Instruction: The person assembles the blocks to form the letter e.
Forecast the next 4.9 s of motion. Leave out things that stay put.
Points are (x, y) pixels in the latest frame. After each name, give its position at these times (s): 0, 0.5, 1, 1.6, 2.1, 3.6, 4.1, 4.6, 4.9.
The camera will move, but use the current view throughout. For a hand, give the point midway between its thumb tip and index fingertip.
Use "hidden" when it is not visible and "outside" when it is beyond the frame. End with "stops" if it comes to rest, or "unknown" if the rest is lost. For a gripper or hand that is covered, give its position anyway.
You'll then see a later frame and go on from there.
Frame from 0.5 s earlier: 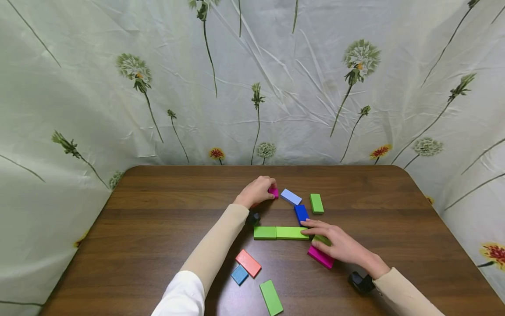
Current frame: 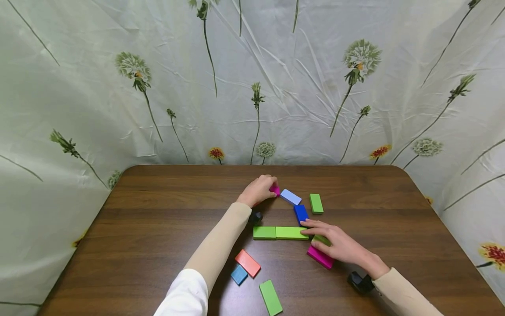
orange block: hidden (255, 203) (255, 203) (259, 197) stops
orange block: (248, 262) (248, 262) (248, 262) (248, 262) (248, 262) (248, 262) (249, 264) (242, 246) (238, 230)
left hand: (276, 192) (274, 193) (272, 194) (263, 200) (264, 194) (255, 276) (251, 269) (247, 248) (243, 231)

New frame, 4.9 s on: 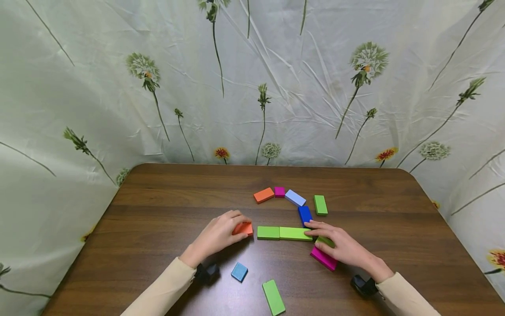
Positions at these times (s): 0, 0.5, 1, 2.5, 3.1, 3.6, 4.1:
orange block: (242, 229) (246, 218) (247, 215) (248, 210) stops
left hand: (247, 230) (250, 218) (249, 215) (250, 214) (251, 213) (249, 213) (242, 230)

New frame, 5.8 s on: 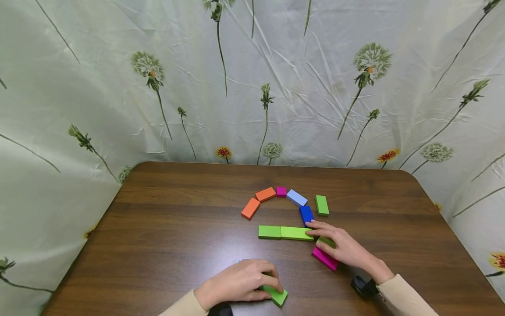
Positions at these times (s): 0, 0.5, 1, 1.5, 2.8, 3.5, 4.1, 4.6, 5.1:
green block: (274, 292) (255, 253) (241, 240) (238, 239) (240, 232) (242, 230) stops
left hand: (276, 298) (257, 258) (243, 243) (240, 242) (242, 235) (241, 235) (268, 245) (294, 263) (276, 254)

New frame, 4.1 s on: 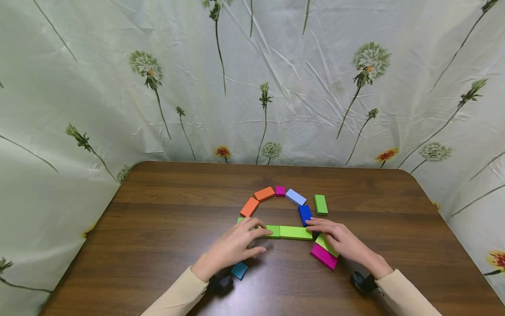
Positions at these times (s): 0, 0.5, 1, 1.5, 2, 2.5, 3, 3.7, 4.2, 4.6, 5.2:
small teal square block: (239, 271) (239, 271) (239, 271) (239, 271) (239, 269) (238, 252) (238, 248) stops
left hand: (267, 244) (293, 262) (275, 253) (247, 267) (241, 272) (240, 255) (239, 251) (237, 249) (237, 247) (238, 233) (242, 234)

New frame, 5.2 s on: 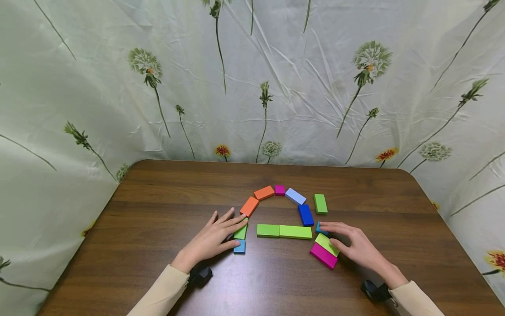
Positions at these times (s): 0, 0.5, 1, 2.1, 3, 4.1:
long magenta block: (324, 256) (324, 256) (324, 256) (323, 258) (321, 259) (290, 261)
right hand: (323, 235) (324, 237) (324, 245) (321, 262) (318, 262) (285, 264)

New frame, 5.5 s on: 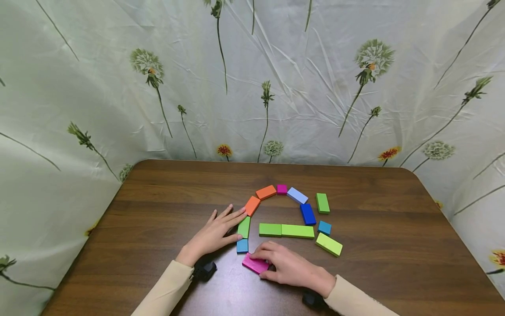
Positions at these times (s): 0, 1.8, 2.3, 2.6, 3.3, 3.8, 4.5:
right hand: (251, 269) (247, 272) (248, 272) (250, 271) (280, 259) (302, 248) (323, 245)

